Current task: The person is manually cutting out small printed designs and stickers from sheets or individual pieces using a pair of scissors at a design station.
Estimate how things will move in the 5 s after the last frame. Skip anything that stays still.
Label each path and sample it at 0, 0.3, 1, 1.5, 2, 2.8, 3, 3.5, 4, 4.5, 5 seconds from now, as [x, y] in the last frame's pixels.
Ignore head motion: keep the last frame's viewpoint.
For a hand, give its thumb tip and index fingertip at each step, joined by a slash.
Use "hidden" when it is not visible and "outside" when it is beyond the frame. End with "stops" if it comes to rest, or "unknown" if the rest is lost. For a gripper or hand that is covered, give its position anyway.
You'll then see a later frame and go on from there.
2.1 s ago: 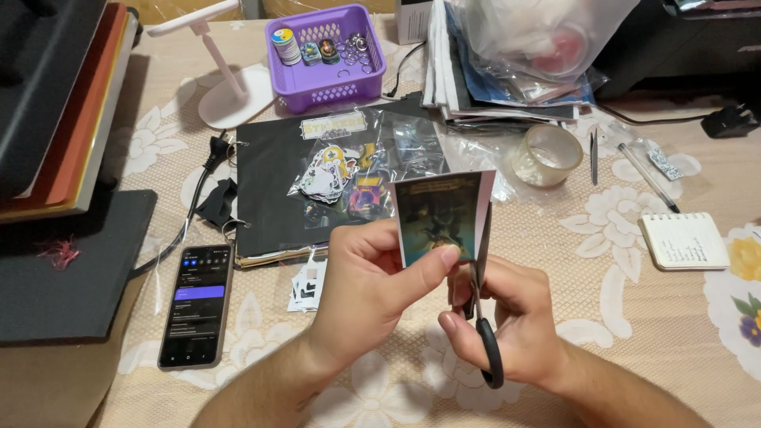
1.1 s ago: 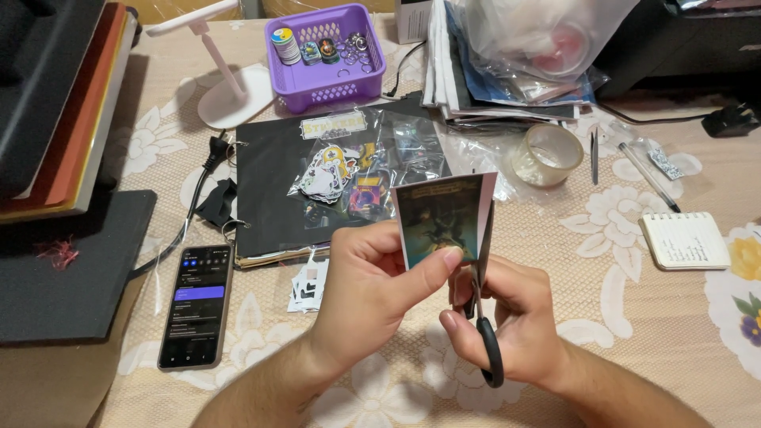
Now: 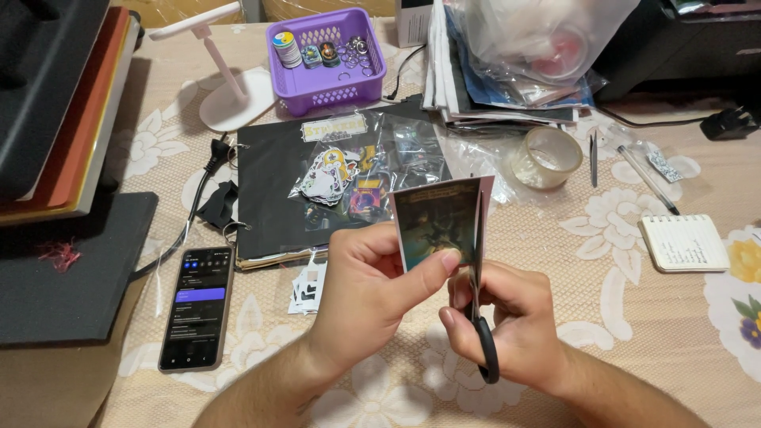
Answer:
black-handled scissors: [476, 289] [475, 289] [462, 291] [462, 298] [463, 299] [462, 296] [462, 296] [462, 296] [462, 295] [462, 296] [531, 282]
dark green printed picture card: [440, 224] [439, 223] [416, 232] [419, 245] stops
left hand: [456, 256]/[452, 260] [453, 256]/[450, 263] [433, 253]/[422, 226] [424, 229]/[427, 241] [426, 232]/[427, 245] [424, 232]/[420, 249] [423, 232]/[419, 251] [424, 234]/[416, 256] [424, 233]/[418, 255] [424, 234]/[418, 253] [439, 247]/[435, 233]
right hand: [443, 309]/[464, 311] [443, 308]/[463, 310] [434, 313]/[457, 318] [436, 319]/[453, 320] [435, 319]/[454, 321] [435, 317]/[456, 322] [434, 316]/[455, 322] [434, 316]/[457, 324] [434, 316]/[457, 322] [436, 313]/[457, 320] [465, 308]/[489, 297]

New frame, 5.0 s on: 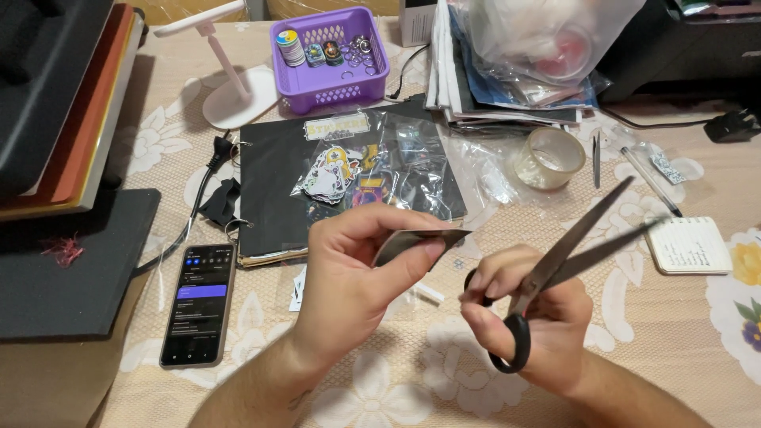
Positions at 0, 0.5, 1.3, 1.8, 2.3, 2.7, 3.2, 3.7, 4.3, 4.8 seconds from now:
black-handled scissors: [534, 282] [550, 256] [483, 293] [485, 291] stops
dark green printed picture card: [419, 244] [442, 268] [437, 243] stops
left hand: [442, 246]/[438, 233] [460, 276]/[471, 252] [464, 258]/[455, 294] [469, 265]/[461, 296] [466, 265]/[461, 285] [467, 265]/[462, 282] [466, 266]/[461, 283] [468, 265]/[459, 288] stops
right hand: [467, 307]/[492, 297] [490, 276]/[514, 278] [438, 327]/[470, 320] [443, 321]/[469, 312] [443, 321]/[471, 313] [444, 321]/[470, 313] [443, 318]/[474, 318] [446, 312]/[473, 319] stops

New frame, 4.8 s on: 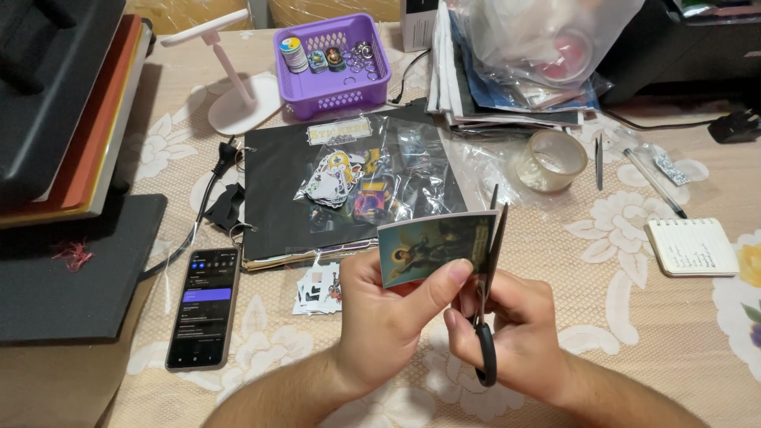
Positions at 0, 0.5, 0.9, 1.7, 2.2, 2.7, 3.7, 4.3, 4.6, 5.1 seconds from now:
black-handled scissors: [483, 289] [482, 287] [481, 287] [481, 286] [562, 287] [570, 266] [479, 293] stops
dark green printed picture card: [435, 247] [434, 248] [433, 248] [432, 248] [438, 250] [466, 265] [441, 239] stops
left hand: [464, 266]/[455, 291] [464, 266]/[457, 294] [465, 265]/[456, 297] [463, 266]/[457, 297] [459, 266]/[448, 268] [482, 278]/[477, 265] [461, 267]/[456, 264] stops
right hand: [448, 309]/[474, 324] [446, 307]/[474, 322] [444, 308]/[470, 323] [445, 305]/[472, 320] [493, 305]/[518, 310] [502, 282]/[532, 288] [442, 323]/[459, 311] [443, 323]/[459, 312] stops

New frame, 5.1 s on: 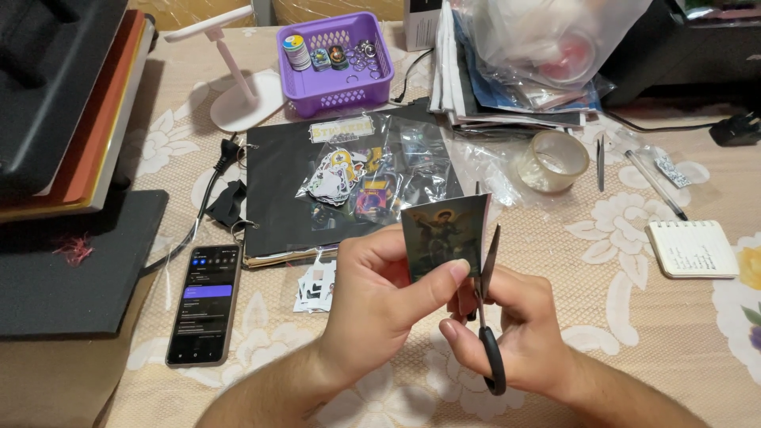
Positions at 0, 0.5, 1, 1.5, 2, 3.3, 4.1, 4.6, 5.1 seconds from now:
black-handled scissors: [480, 292] [479, 287] [478, 287] [477, 285] [476, 284] [466, 301] stops
dark green printed picture card: [444, 239] [442, 230] [443, 231] [442, 231] [441, 231] [420, 257] stops
left hand: [465, 265]/[459, 265] [460, 257]/[457, 256] [463, 260]/[459, 266] [463, 260]/[459, 268] [463, 261]/[459, 269] [422, 228]/[420, 234] [426, 232]/[425, 242] stops
right hand: [444, 322]/[465, 315] [443, 314]/[466, 316] [443, 312]/[468, 316] [442, 311]/[468, 316] [441, 309]/[470, 318] [434, 323]/[460, 327] stops

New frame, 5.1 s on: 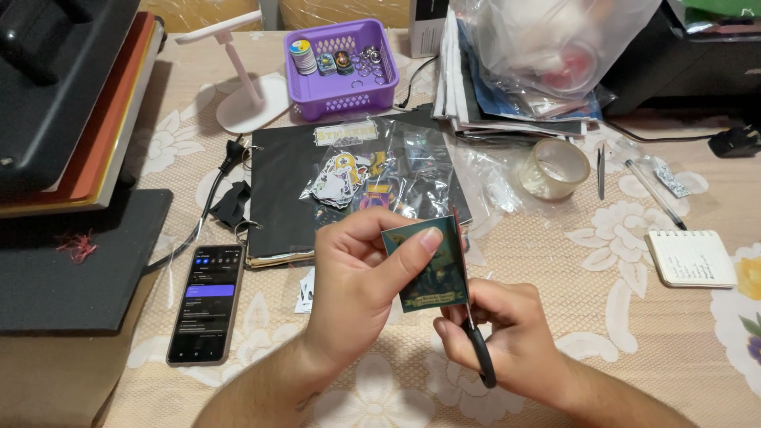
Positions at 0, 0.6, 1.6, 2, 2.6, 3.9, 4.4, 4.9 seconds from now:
black-handled scissors: [467, 303] [467, 302] [553, 278] [594, 255] [577, 247] [491, 293] stops
dark green printed picture card: [426, 263] [427, 263] [440, 270] [448, 276] [467, 258] [441, 245] stops
left hand: [432, 237]/[430, 242] [433, 237]/[429, 247] [477, 272]/[482, 263] [478, 280]/[481, 265] [484, 284]/[455, 221] [464, 256]/[458, 268] [463, 256]/[455, 262] [462, 255]/[453, 263]
right hand: [437, 322]/[461, 332] [440, 320]/[460, 328] [489, 296]/[522, 297] [520, 276]/[552, 278] [509, 271]/[544, 280] [450, 320]/[475, 314] stops

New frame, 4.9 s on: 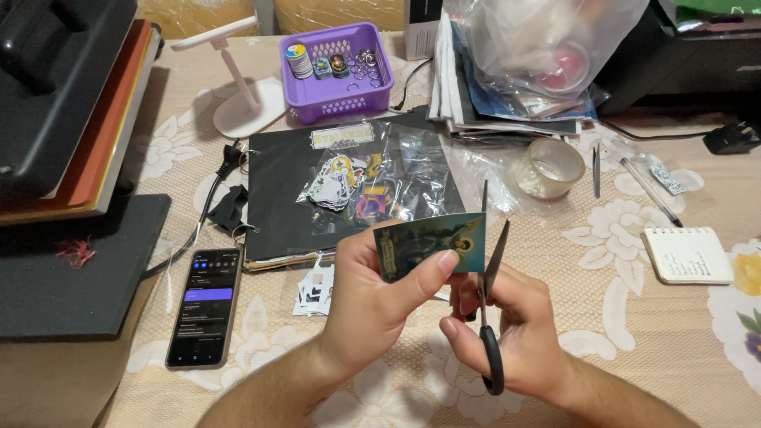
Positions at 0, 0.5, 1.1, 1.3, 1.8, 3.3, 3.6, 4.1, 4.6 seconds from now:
left hand: [452, 256]/[444, 263] [451, 255]/[446, 260] [453, 256]/[447, 261] [452, 257]/[448, 259] [451, 257]/[448, 256] [460, 264]/[460, 259] stops
right hand: [444, 319]/[468, 315] [444, 318]/[466, 315] [444, 318]/[473, 320] [445, 318]/[469, 319] [446, 316]/[469, 319] [451, 314]/[459, 298] [452, 312]/[460, 300] [451, 314]/[463, 304] [452, 314]/[466, 308]

